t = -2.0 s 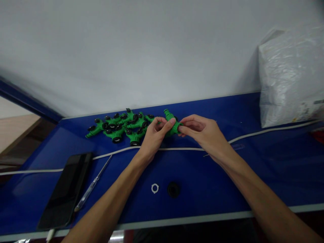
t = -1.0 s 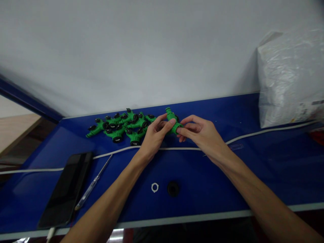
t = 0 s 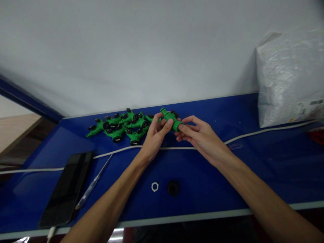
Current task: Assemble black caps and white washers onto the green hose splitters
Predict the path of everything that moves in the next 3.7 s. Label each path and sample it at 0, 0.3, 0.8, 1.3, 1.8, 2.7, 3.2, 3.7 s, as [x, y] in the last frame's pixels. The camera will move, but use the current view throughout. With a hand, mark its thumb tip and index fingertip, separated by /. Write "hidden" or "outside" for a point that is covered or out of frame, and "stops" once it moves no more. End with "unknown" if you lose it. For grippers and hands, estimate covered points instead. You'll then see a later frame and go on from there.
green hose splitter: [171, 121] [168, 120] [172, 119] [168, 123] [170, 128] [177, 137] [178, 139] [169, 141]
black threaded cap: [174, 188] [174, 188] [174, 188] [174, 188] [176, 184] [188, 139] [187, 143] [178, 142]
left hand: [176, 120]/[170, 117] [174, 119]/[168, 116] [177, 118]/[167, 113] [168, 116]/[169, 113] [171, 116]/[175, 121] [181, 124]/[180, 129] [182, 125]/[186, 137] [170, 126]/[175, 134]
right hand: [177, 125]/[182, 125] [177, 123]/[181, 124] [173, 123]/[182, 126] [191, 154]/[191, 155] [172, 188]/[171, 178] [189, 148]/[186, 147] [189, 152]/[181, 145] [183, 150]/[174, 146]

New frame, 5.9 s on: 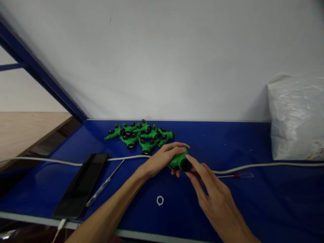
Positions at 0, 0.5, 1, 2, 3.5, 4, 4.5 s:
green hose splitter: [179, 161] [176, 156] [177, 156] [174, 146] [177, 149] [181, 143] [177, 146]
black threaded cap: [186, 165] [186, 159] [185, 157] [183, 148] [184, 150] [194, 145] [184, 150]
left hand: [187, 149]/[192, 147] [185, 146]/[191, 148] [185, 147]/[191, 149] [173, 130]/[183, 146] [182, 137]/[186, 141] [185, 146]/[184, 143] [182, 137]/[181, 145]
right hand: [189, 173]/[185, 156] [181, 165]/[181, 152] [183, 163]/[185, 153] [180, 153]/[179, 143] [185, 155]/[178, 145] [188, 149]/[193, 142] [184, 156]/[181, 146]

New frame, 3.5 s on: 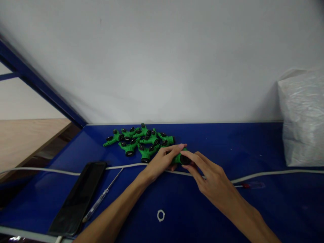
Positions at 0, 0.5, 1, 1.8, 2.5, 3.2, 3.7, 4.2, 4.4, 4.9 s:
green hose splitter: [178, 157] [182, 150] [178, 154] [179, 155] [177, 156] [177, 156] [178, 157] stops
black threaded cap: [185, 159] [196, 155] [185, 161] [186, 161] [186, 162] [185, 160] [186, 162] stops
left hand: [183, 144]/[188, 147] [187, 155]/[185, 151] [183, 145]/[182, 152] [186, 147]/[185, 147] [181, 143]/[181, 152] [181, 143]/[180, 152] [183, 144]/[182, 153] stops
right hand: [187, 165]/[179, 154] [190, 159]/[195, 151] [185, 167]/[182, 156] [183, 167]/[184, 158] [185, 168]/[182, 157] [185, 166]/[181, 156] [183, 169]/[185, 157] [182, 167]/[186, 160] [183, 169]/[181, 158] [183, 167]/[187, 161]

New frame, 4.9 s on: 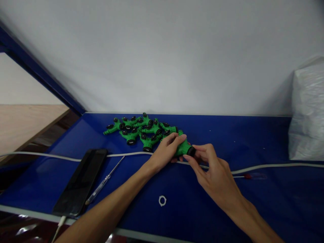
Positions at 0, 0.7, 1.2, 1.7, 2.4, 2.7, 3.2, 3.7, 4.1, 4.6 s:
green hose splitter: [183, 146] [184, 146] [184, 145] [184, 144] [184, 148] [186, 147] [182, 153] [185, 148] [188, 144] [193, 139]
black threaded cap: [191, 151] [191, 151] [193, 150] [193, 151] [193, 153] [195, 153] [192, 154] [194, 152] [199, 147] [204, 144]
left hand: [188, 135]/[185, 144] [188, 134]/[185, 144] [187, 134]/[184, 140] [188, 135]/[185, 140] [190, 137]/[190, 135] [190, 137]/[189, 132] [191, 138]/[194, 143] [189, 136]/[189, 135] [192, 136]/[192, 135] [195, 141]/[195, 145]
right hand: [187, 156]/[191, 150] [189, 156]/[189, 147] [187, 155]/[192, 148] [188, 154]/[195, 151] [190, 156]/[187, 146] [186, 157]/[193, 152] [189, 159]/[187, 146] [187, 160]/[191, 147] [194, 152]/[196, 142] [200, 148]/[207, 147]

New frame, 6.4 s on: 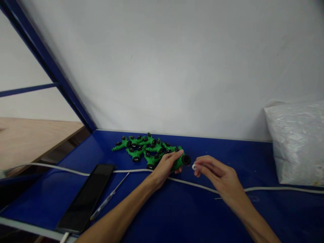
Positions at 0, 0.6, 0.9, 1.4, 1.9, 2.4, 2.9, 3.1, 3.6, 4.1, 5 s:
green hose splitter: [178, 161] [181, 160] [182, 162] [182, 161] [184, 155] [184, 156] [185, 157] stops
white washer: [194, 167] [189, 162] [189, 162] [188, 163] [191, 160] [187, 162] stops
left hand: [183, 149]/[185, 163] [186, 151]/[184, 164] [186, 153]/[184, 165] [186, 151]/[186, 164] [187, 160]/[189, 156] [187, 164]/[179, 145] [186, 163]/[183, 148] [186, 162]/[183, 148] [185, 163]/[184, 148] [186, 162]/[185, 149] [188, 162]/[184, 149]
right hand: [195, 165]/[195, 168] [190, 159]/[191, 162] [189, 161]/[192, 159] [187, 163]/[185, 157] [190, 160]/[190, 157] [188, 163]/[188, 159] [186, 167]/[184, 157] stops

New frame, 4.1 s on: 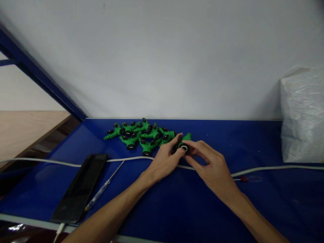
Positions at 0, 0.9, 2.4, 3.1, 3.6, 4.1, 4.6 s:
left hand: [184, 148]/[183, 134] [186, 148]/[183, 134] [185, 138]/[190, 145] [185, 139]/[189, 143] [184, 138]/[189, 139] [179, 133]/[185, 135] [184, 137]/[185, 143]
right hand: [185, 154]/[181, 144] [185, 154]/[183, 144] [183, 153]/[183, 146] [184, 153]/[186, 148] [184, 152]/[187, 147] stops

